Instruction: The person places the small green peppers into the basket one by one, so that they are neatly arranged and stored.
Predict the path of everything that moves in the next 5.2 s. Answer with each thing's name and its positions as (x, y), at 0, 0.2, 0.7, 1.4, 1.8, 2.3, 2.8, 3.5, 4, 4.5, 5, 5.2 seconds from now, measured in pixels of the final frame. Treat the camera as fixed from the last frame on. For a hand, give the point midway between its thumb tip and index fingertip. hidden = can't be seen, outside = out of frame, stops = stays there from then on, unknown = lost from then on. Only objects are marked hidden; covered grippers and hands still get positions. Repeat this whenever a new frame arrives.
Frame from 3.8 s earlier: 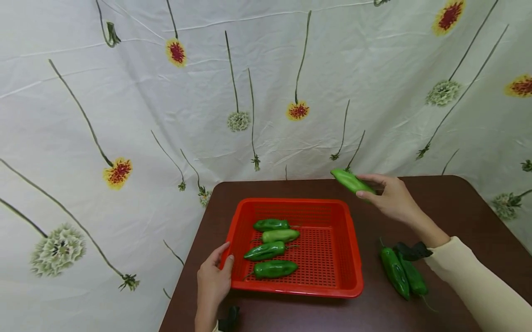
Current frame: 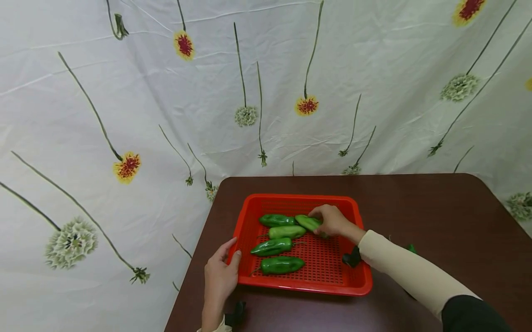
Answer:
right hand: (300, 223) (302, 223) (303, 223) (304, 216) (303, 207) (314, 193) (341, 182) (401, 194) (426, 221) (427, 240) (425, 254) (422, 256)

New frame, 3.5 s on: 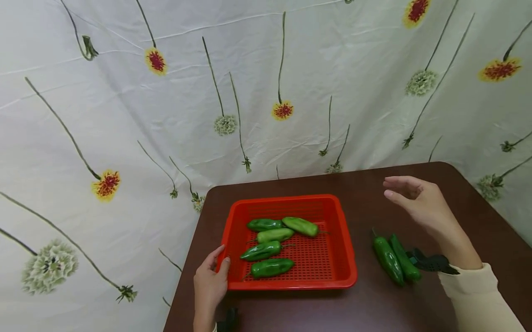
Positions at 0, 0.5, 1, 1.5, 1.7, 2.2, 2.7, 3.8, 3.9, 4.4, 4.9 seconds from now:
slender dark green pepper: (405, 260) (405, 260) (405, 260) (405, 260) (405, 260) (405, 260) (403, 257) (407, 254) (409, 251) (412, 232) (400, 211)
right hand: (372, 187) (399, 210) (403, 228) (403, 242) (401, 245) (394, 249) (392, 251) (397, 249) (399, 246) (402, 229) (391, 209)

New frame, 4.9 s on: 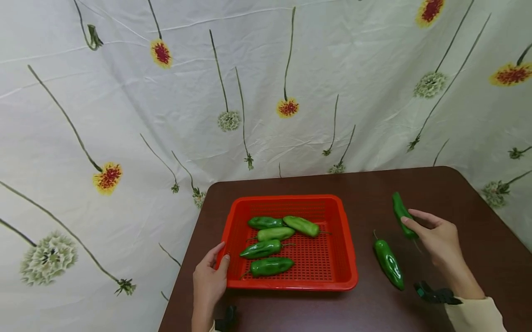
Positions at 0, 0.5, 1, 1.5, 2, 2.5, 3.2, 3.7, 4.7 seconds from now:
slender dark green pepper: (404, 216) (387, 189) (379, 168) (349, 169) (314, 181) (294, 204) (289, 221) (287, 231) (289, 239)
right hand: (395, 213) (378, 186) (371, 168) (340, 168) (304, 181) (286, 205) (281, 221) (280, 232) (282, 239)

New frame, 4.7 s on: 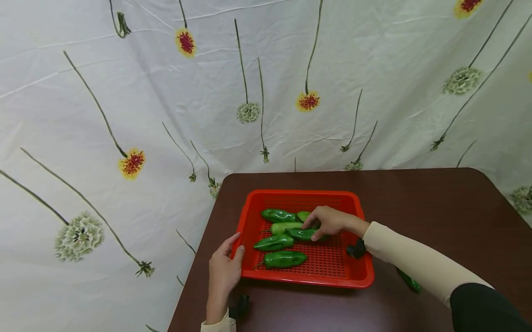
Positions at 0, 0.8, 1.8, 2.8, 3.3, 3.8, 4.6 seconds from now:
right hand: (297, 233) (297, 238) (299, 232) (320, 196) (349, 189) (376, 207) (396, 231)

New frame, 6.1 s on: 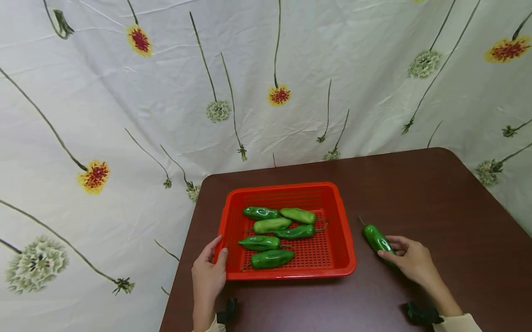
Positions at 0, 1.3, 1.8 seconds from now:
plump glossy green pepper: (379, 243) (386, 224) (383, 194)
right hand: (370, 244) (377, 226) (376, 198)

